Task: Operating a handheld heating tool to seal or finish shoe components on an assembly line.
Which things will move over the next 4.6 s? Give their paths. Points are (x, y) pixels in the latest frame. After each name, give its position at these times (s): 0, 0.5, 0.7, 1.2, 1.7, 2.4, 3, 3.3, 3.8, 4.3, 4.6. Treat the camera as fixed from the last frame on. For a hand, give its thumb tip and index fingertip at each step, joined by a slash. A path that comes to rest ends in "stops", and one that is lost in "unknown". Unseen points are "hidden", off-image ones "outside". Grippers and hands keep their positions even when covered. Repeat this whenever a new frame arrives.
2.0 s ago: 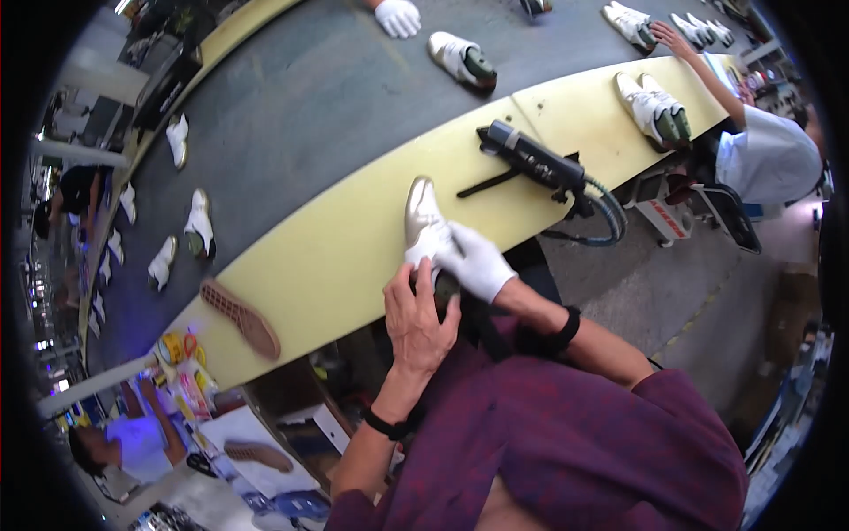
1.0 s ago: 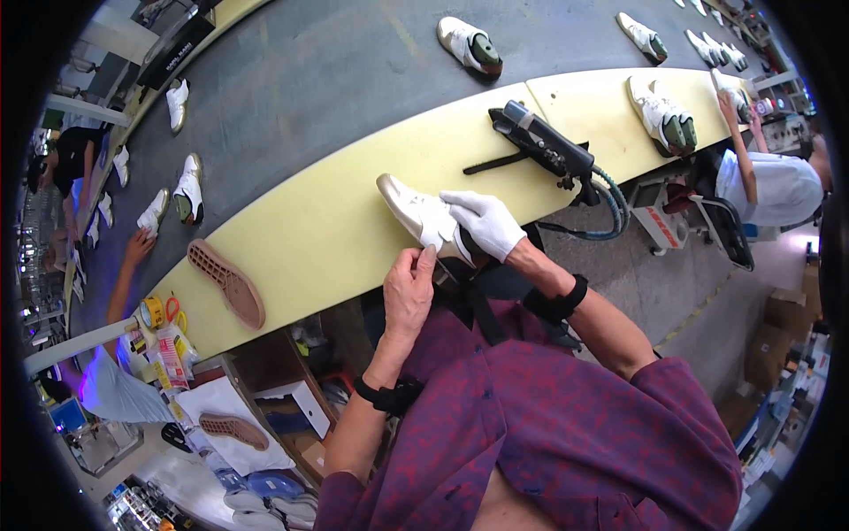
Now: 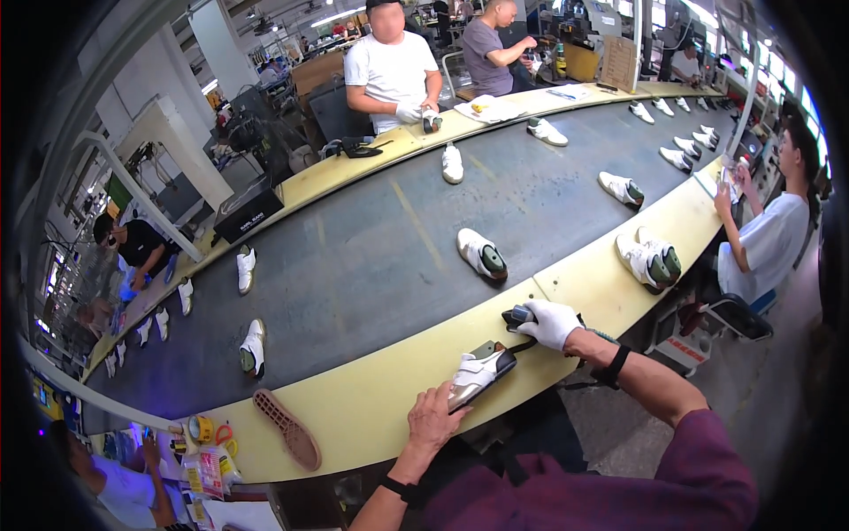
white sneaker with green last: (478, 373) (463, 378) (467, 377) (469, 378) (485, 360) (458, 400) (400, 394) (316, 324) (289, 326) stops
white sneaker with green last: (482, 256) (482, 256) (482, 256) (482, 256) (482, 256) (482, 256) (482, 256) (482, 256) (440, 258) (429, 305) (444, 360)
black handheld heating iron with hoses: (541, 323) (491, 350) (493, 360) (498, 362) (550, 311) (541, 328) stops
left hand: (465, 409)/(448, 386) (456, 410)/(440, 395) (454, 414)/(445, 401) (456, 414)/(445, 402) (474, 371)/(454, 385) (444, 415)/(449, 378) (390, 400)/(390, 396) (311, 329)/(304, 331) (316, 351)/(291, 336) (388, 361)/(360, 342) (422, 395)/(412, 343)
right hand: (516, 326)/(527, 313) (477, 366)/(493, 350) (474, 378)/(494, 365) (483, 381)/(499, 365) (520, 318)/(528, 315) (471, 416)/(469, 384) (435, 440)/(432, 410) (476, 296)/(478, 276) (452, 269)/(449, 265) (461, 318)/(448, 312) (457, 374)/(456, 378)

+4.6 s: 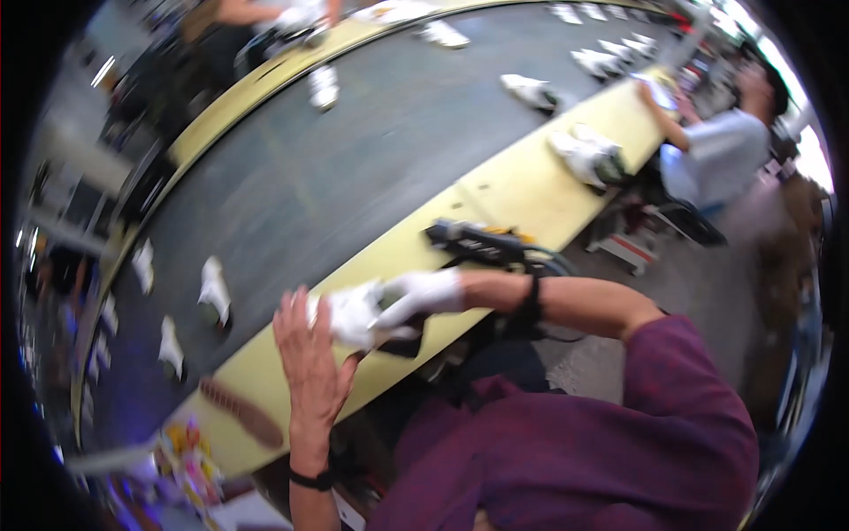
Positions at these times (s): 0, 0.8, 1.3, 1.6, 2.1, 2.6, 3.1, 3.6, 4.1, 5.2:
white sneaker with green last: (361, 316) (401, 310) (391, 332) (394, 328) (378, 336) (386, 337) (388, 332) (394, 299) (379, 333) (368, 341)
black handheld heating iron with hoses: (475, 243) (449, 247) (400, 301) (399, 289) (393, 294) (391, 299) (383, 294) (448, 235) (465, 235) (465, 235)
left hand: (352, 352)/(323, 299) (397, 352)/(373, 340) (391, 362)/(369, 349) (386, 363)/(371, 349) (377, 377)/(356, 366) (406, 378)/(377, 354) (390, 379)/(368, 356) (395, 337)/(370, 309) (368, 359)/(362, 337) (370, 346)/(360, 338)
right hand: (383, 325)/(384, 326) (430, 264)/(441, 245) (388, 327)/(403, 306) (389, 316)/(401, 298) (386, 322)/(401, 306) (378, 332)/(393, 309) (363, 327)/(369, 313) (405, 245)/(422, 233) (368, 313)/(370, 285) (376, 348)/(383, 326)

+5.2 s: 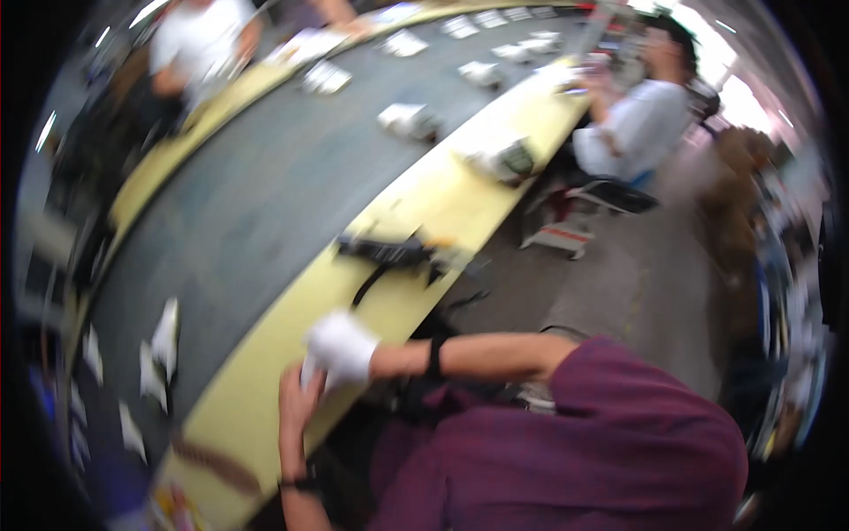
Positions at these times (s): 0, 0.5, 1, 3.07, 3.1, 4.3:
white sneaker with green last: (316, 368) (319, 367) (316, 363) (181, 327) (180, 330) (169, 327)
white sneaker with green last: (409, 122) (409, 122) (409, 122) (401, 128) (397, 130) (308, 291)
left hand: (319, 373)/(309, 368) (314, 367)/(310, 369) (326, 367)/(310, 365) (196, 357)/(168, 349) (195, 360)/(168, 352) (282, 359)/(229, 333)
right hand: (324, 374)/(326, 351) (332, 351)/(323, 320) (339, 359)/(323, 321) (424, 126)/(435, 118) (414, 133)/(423, 126) (343, 276)/(328, 281)

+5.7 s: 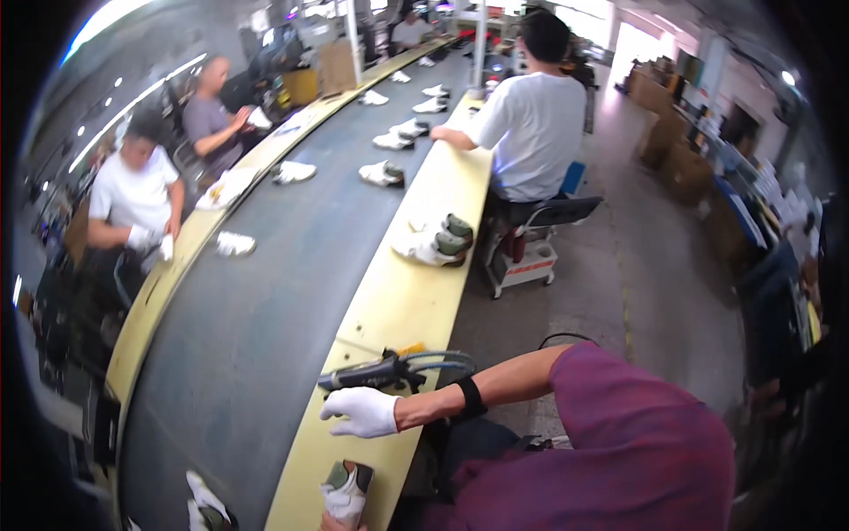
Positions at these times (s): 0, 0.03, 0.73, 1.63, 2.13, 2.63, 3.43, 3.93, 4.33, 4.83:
white sneaker with green last: (346, 494) (346, 494) (329, 496) (213, 488) (206, 493) stops
white sneaker with green last: (427, 248) (427, 248) (427, 248) (427, 252) (371, 313) (339, 483) (347, 485) (341, 473) (344, 474) (333, 515)
black handheld heating iron with hoses: (367, 376) (367, 376) (367, 376) (367, 376) (367, 376) (367, 376) (367, 376) (357, 377) (334, 431) (349, 461)
left hand: (360, 525)/(327, 513) (359, 525)/(326, 512) (343, 495)/(300, 507) (222, 499)/(207, 501) (324, 507)/(296, 498) (369, 507)/(336, 503) (379, 528)/(350, 528) (389, 485)/(360, 479) (345, 502)/(316, 498) outside
right hand: (332, 432)/(325, 416) (333, 424)/(327, 410) (374, 390)/(367, 383) (431, 265)/(442, 246) (400, 310)/(392, 316) (358, 477)/(364, 481) (377, 483)/(369, 467) (350, 384)/(349, 360) (334, 449)/(337, 428) (345, 470)/(354, 452)

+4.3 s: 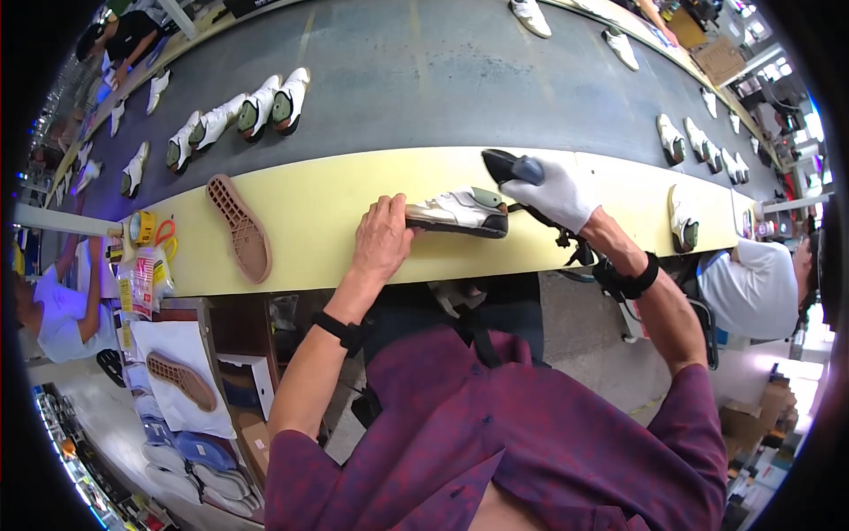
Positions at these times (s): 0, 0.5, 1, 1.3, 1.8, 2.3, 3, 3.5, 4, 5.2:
white sneaker with green last: (454, 214) (422, 223) (422, 223) (422, 223) (438, 212) (426, 213) (432, 219) stops
black handheld heating iron with hoses: (528, 183) (500, 213) (513, 211) (485, 208) (510, 188) (480, 201) (479, 199) (482, 200) (483, 199) (491, 202)
left hand: (408, 230)/(398, 197) (371, 260)/(357, 235) (355, 300)/(344, 286) (362, 315)/(355, 298) (397, 247)/(383, 213) (393, 242)/(382, 207) (341, 242)/(345, 224) (322, 249)/(327, 227) (329, 247)/(332, 222) (255, 353)/(244, 339)
right hand: (499, 191)/(511, 186) (476, 213)/(496, 214) (483, 206)/(503, 207) (460, 212)/(480, 207) (478, 190)/(497, 189) (459, 209)/(483, 210) (457, 207)/(481, 207) (462, 207)/(481, 205) (461, 206)/(482, 204) (467, 197)/(491, 195)

